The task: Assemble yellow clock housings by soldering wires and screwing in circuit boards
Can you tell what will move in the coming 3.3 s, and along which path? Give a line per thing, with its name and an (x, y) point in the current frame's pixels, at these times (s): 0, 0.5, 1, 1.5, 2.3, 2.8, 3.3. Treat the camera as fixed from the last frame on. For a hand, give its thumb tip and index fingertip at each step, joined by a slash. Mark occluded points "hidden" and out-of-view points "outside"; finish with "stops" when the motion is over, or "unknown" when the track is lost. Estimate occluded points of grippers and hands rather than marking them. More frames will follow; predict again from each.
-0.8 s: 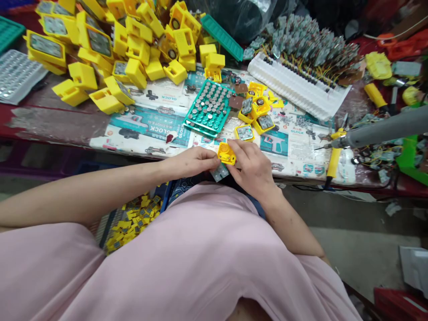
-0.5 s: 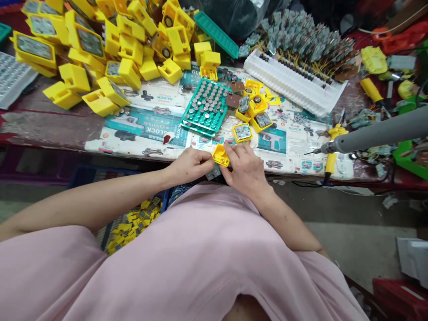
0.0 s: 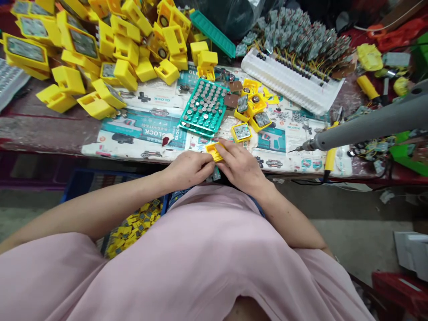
empty yellow clock housing: (215, 152) (217, 151) (219, 146) (219, 146) (232, 141) (239, 138) (219, 141)
small grey circuit board: (215, 175) (212, 178) (208, 182) (200, 173) (191, 156) (193, 161) (195, 160)
left hand: (213, 163)/(205, 173) (214, 160)/(204, 164) (208, 168)/(198, 178) (197, 162)/(186, 174) (187, 146)/(180, 158) (193, 152)/(185, 163) (194, 145)/(187, 160)
right hand: (219, 163)/(214, 144) (218, 157)/(217, 138) (212, 152)/(223, 134) (214, 158)/(215, 145) (233, 133)/(230, 134) (244, 130)/(241, 132) (216, 146)/(218, 148)

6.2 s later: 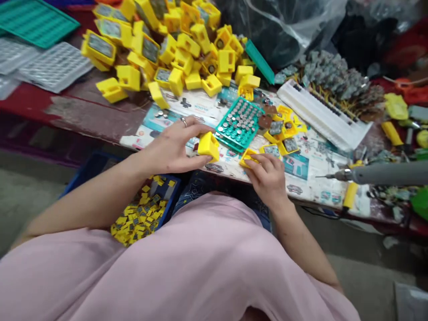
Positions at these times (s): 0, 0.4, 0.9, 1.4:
yellow clock housing with grey board: (209, 146) (231, 167) (234, 163) (254, 162)
left hand: (211, 159)/(214, 135) (230, 177)/(245, 152) (237, 171)/(237, 152) (252, 171)/(251, 154)
right hand: (248, 168)/(247, 160) (262, 171)/(262, 162) unknown

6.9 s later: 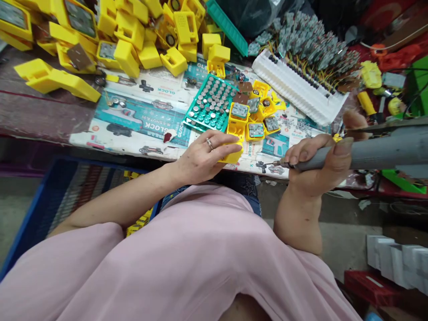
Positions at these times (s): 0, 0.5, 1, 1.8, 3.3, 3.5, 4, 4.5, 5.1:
yellow clock housing with grey board: (231, 153) (228, 149) (228, 158) (234, 162) (234, 162) (234, 162) (234, 162) (234, 162) (231, 158)
grey electric screwdriver: (364, 152) (359, 149) (352, 146) (353, 129) outside outside outside outside (358, 127)
left hand: (224, 155)/(237, 146) (222, 159)/(240, 155) (228, 168)/(236, 143) (250, 145)/(243, 147) (296, 158)/(290, 156) (295, 158)/(289, 157) (297, 156)/(283, 160) (264, 141)/(263, 147) (233, 171)/(231, 149)

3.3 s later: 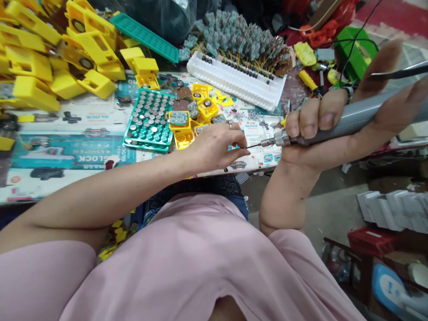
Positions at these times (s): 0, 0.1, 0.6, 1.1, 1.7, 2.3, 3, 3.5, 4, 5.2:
grey electric screwdriver: (354, 117) (356, 116) (350, 112) (330, 108) (217, 122) (207, 121) (160, 146) (130, 156) (188, 144) (362, 87)
left hand: (246, 151)/(241, 151) (245, 151)/(241, 152) (245, 150)/(237, 156) (217, 142)/(220, 147) (192, 181)/(183, 159) (193, 178)/(187, 163) (194, 174)/(184, 156) (195, 169)/(187, 152) (196, 175)/(190, 155) (223, 134)/(227, 138)
right hand: (422, 74)/(396, 55) (414, 81)/(386, 57) (392, 74)/(360, 58) (340, 65)/(329, 51) (206, 105)/(210, 79) (187, 142)/(182, 82) (169, 160)/(152, 95) (149, 156)/(132, 149) (185, 148)/(176, 61) outside/(388, 28)

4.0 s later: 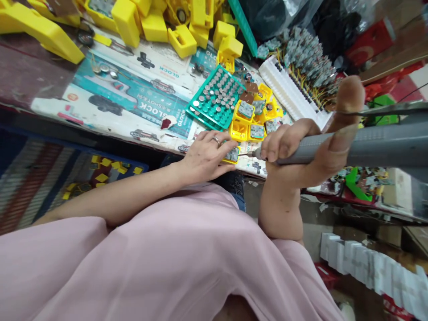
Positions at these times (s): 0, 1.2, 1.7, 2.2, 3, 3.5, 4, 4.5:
yellow clock housing with grey board: (231, 154) (229, 155) (229, 155) (228, 154) (255, 139) (275, 122) stops
yellow clock housing with grey board: (53, 36) (53, 36) (53, 36) (53, 36) (53, 36) (47, 29) (164, 100) (218, 145)
grey electric screwdriver: (351, 148) outside (387, 151) (373, 154) stops
left hand: (232, 165)/(236, 145) (270, 139)/(268, 143) (232, 140)/(226, 142) (226, 144)/(222, 146) (227, 132)/(227, 129) (75, 44)/outside (170, 125)/(157, 87) (222, 146)/(222, 137)
right hand: (304, 145)/(325, 73) outside (380, 137)/(387, 121) (241, 177)/(253, 155) (250, 151)/(266, 132) (271, 134)/(294, 110) (245, 146)/(251, 136) (223, 161)/(227, 139)

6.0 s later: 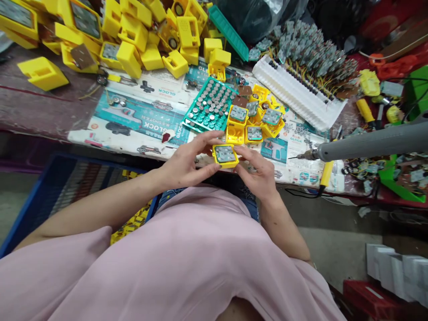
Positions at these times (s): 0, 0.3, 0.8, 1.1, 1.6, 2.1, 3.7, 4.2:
yellow clock housing with grey board: (225, 156) (225, 155) (224, 155) (223, 155) (151, 97) (155, 102) stops
yellow clock housing with grey board: (43, 73) (43, 73) (43, 73) (43, 73) (43, 73) (43, 72) (206, 145) (217, 156)
grey electric screwdriver: (371, 144) (371, 144) (371, 144) (371, 144) (371, 144) (371, 144) (371, 144) (369, 155)
left hand: (221, 166)/(225, 134) (217, 171)/(222, 132) (215, 170)/(219, 131) (216, 170)/(221, 130) (160, 114)/(138, 76) (65, 83)/outside (201, 152)/(218, 130) (208, 172)/(226, 165)
right hand: (236, 164)/(230, 151) (235, 164)/(232, 147) (234, 165)/(232, 145) (233, 165)/(233, 143) (229, 168)/(229, 149) (219, 166)/(214, 155) unknown

